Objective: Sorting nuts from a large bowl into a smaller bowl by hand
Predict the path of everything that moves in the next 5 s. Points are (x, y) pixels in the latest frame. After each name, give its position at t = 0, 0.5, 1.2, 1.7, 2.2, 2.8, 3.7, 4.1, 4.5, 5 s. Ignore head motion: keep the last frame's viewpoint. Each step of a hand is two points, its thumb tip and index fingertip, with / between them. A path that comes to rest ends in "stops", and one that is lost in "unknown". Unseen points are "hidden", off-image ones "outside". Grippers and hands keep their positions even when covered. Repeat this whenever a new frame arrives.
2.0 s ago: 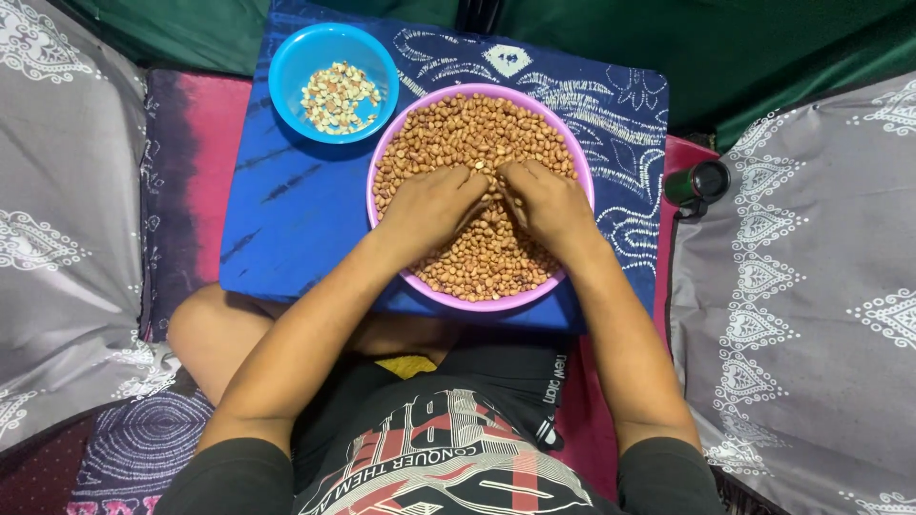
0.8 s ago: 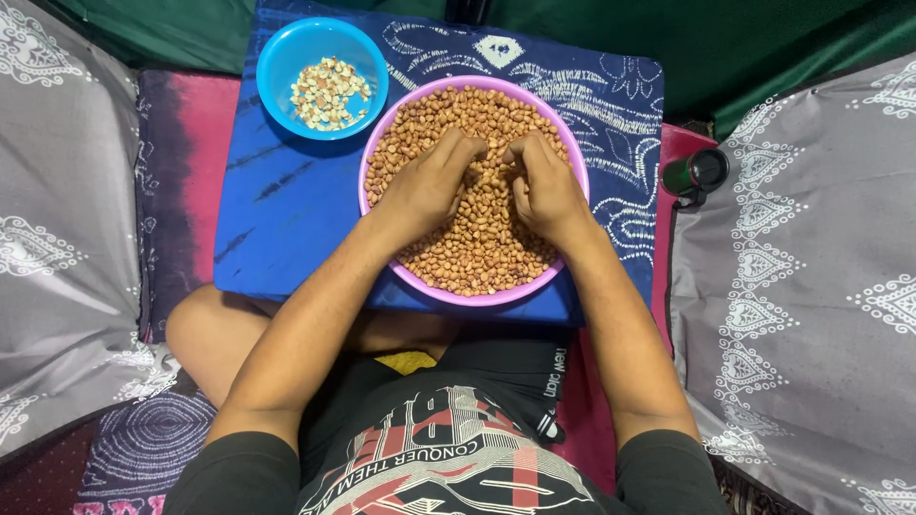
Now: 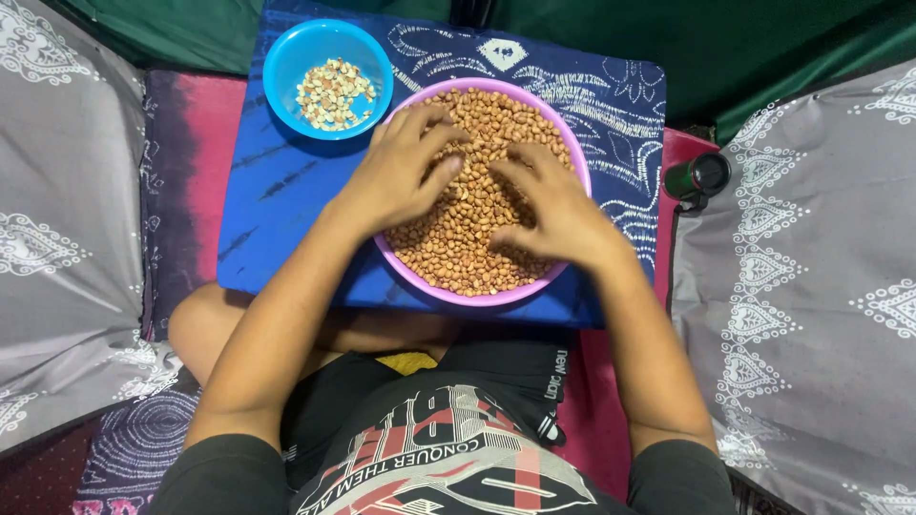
left hand: (458, 160)/(463, 141) (464, 201)/(466, 176) (464, 170)/(457, 159) (483, 145)/(448, 174) (480, 127)/(475, 131) (475, 149)/(481, 135) (466, 195)/(462, 192) (472, 197)/(457, 198) (484, 184)/(446, 196) (465, 197)/(470, 161)
right hand: (484, 241)/(492, 166) (487, 191)/(491, 172) (519, 165)/(509, 157) (499, 144)/(509, 150) (518, 117)/(505, 112) (526, 170)/(501, 145) (499, 186)/(501, 184) (496, 189)/(518, 202) (493, 183)/(528, 199) (515, 198)/(515, 165)

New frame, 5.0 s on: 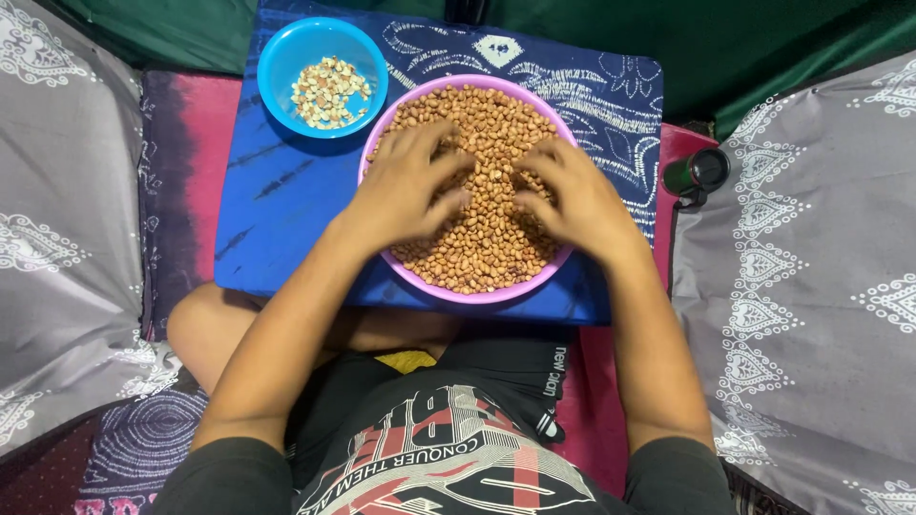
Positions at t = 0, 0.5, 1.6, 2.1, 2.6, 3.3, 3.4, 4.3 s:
left hand: (464, 197)/(470, 160) (471, 190)/(476, 185) (469, 114)/(474, 107) (468, 263)/(472, 212) (464, 181)/(462, 189) (476, 162)/(474, 142) (474, 154)/(476, 136) (474, 196)/(478, 185)
right hand: (515, 197)/(515, 164) (508, 185)/(497, 179) (520, 142)/(502, 113) (476, 240)/(475, 198) (488, 184)/(495, 190) (499, 151)/(509, 156) (505, 148)/(506, 139) (502, 185)/(495, 171)

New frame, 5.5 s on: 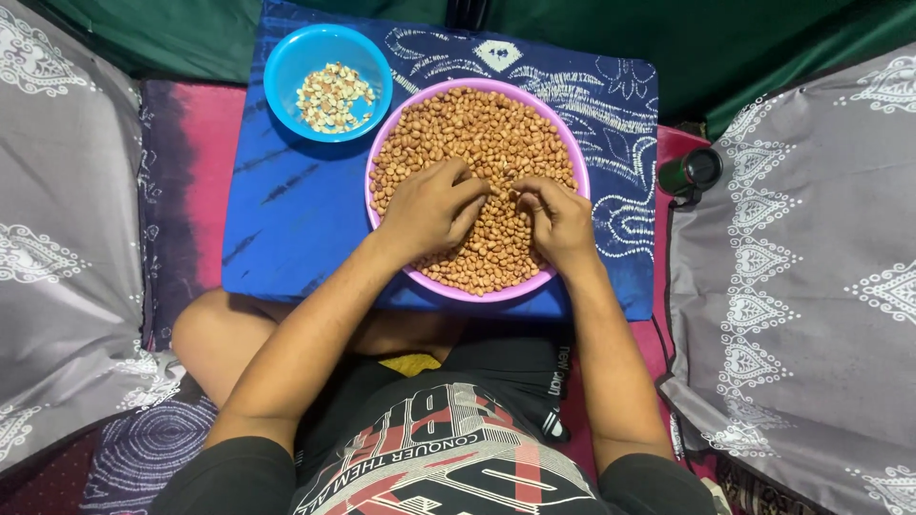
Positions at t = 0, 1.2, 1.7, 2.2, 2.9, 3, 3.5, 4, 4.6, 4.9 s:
left hand: (478, 202)/(477, 194) (491, 153)/(462, 161) (482, 188)/(485, 130) (429, 170)/(438, 162) (426, 169)/(429, 166) (427, 170)/(429, 166) (430, 168)/(431, 163) (441, 172)/(436, 157) (464, 177)/(462, 173) (475, 173)/(458, 172)
right hand: (522, 193)/(512, 189) (496, 192)/(510, 196) (517, 171)/(517, 162) (489, 186)/(486, 172) (511, 188)/(504, 171) (513, 183)/(508, 180) (505, 177)/(507, 184) (483, 197)/(499, 185) (482, 183)/(488, 177) (496, 179)/(504, 184)

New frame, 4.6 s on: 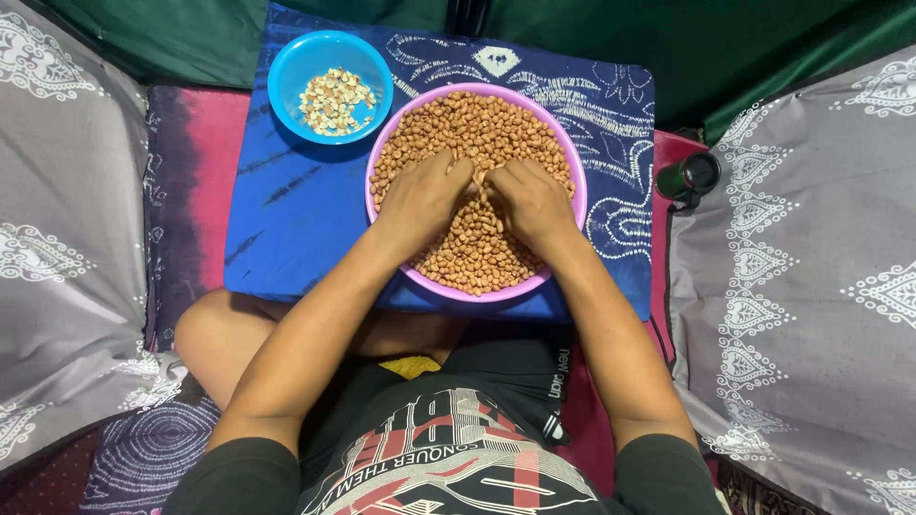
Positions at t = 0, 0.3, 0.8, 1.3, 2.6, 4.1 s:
left hand: (468, 182)/(465, 178) (478, 179)/(461, 177) (483, 164)/(490, 143) (486, 246)/(489, 206) (474, 210)/(482, 182) (481, 178)/(459, 178)
right hand: (485, 188)/(490, 182) (499, 185)/(507, 190) (499, 193)/(509, 174) (493, 228)/(489, 194) (483, 182)/(503, 179) (492, 170)/(512, 179)

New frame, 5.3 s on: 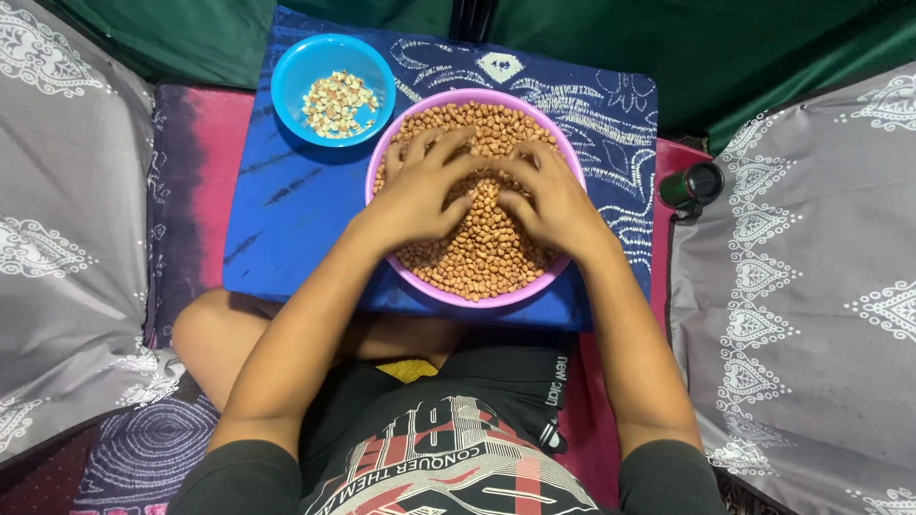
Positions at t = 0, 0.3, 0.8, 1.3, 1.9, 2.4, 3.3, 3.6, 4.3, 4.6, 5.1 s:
left hand: (463, 203)/(484, 163) (474, 213)/(475, 182) (478, 178)/(455, 183) (456, 158)/(479, 132) (466, 144)/(442, 174) (446, 153)/(476, 126) (487, 214)/(486, 189) (480, 175)/(462, 175) (465, 158)/(488, 129) (472, 144)/(463, 151) (479, 142)/(481, 137)
right hand: (502, 196)/(495, 164) (493, 199)/(481, 182) (492, 173)/(500, 176) (511, 151)/(503, 145) (494, 152)/(509, 173) (525, 158)/(508, 144) (487, 200)/(489, 175) (489, 177)/(496, 172) (505, 171)/(500, 154) (514, 173)/(491, 154) (509, 148)/(500, 150)

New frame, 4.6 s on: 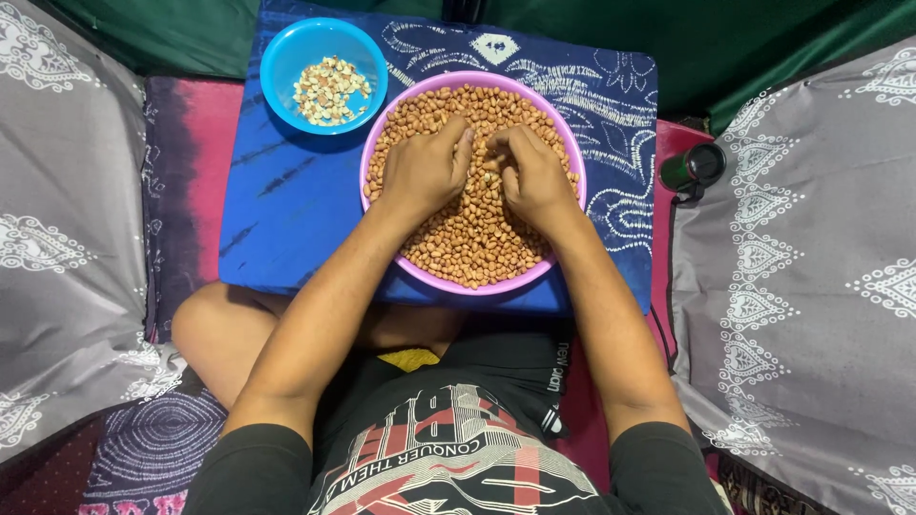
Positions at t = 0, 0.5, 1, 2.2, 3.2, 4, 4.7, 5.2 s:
left hand: (468, 135)/(460, 142) (476, 134)/(477, 128) (475, 228)/(478, 192) (485, 154)/(465, 162) (491, 152)/(482, 141) (427, 135)/(450, 105) (425, 193)/(434, 167) (467, 191)/(450, 159)
right hand: (512, 165)/(488, 146) (506, 139)/(497, 141) (517, 213)/(525, 182) (499, 161)/(514, 166) (499, 154)/(500, 140) (546, 179)/(533, 163) (545, 209)/(534, 192) (542, 208)/(527, 198)

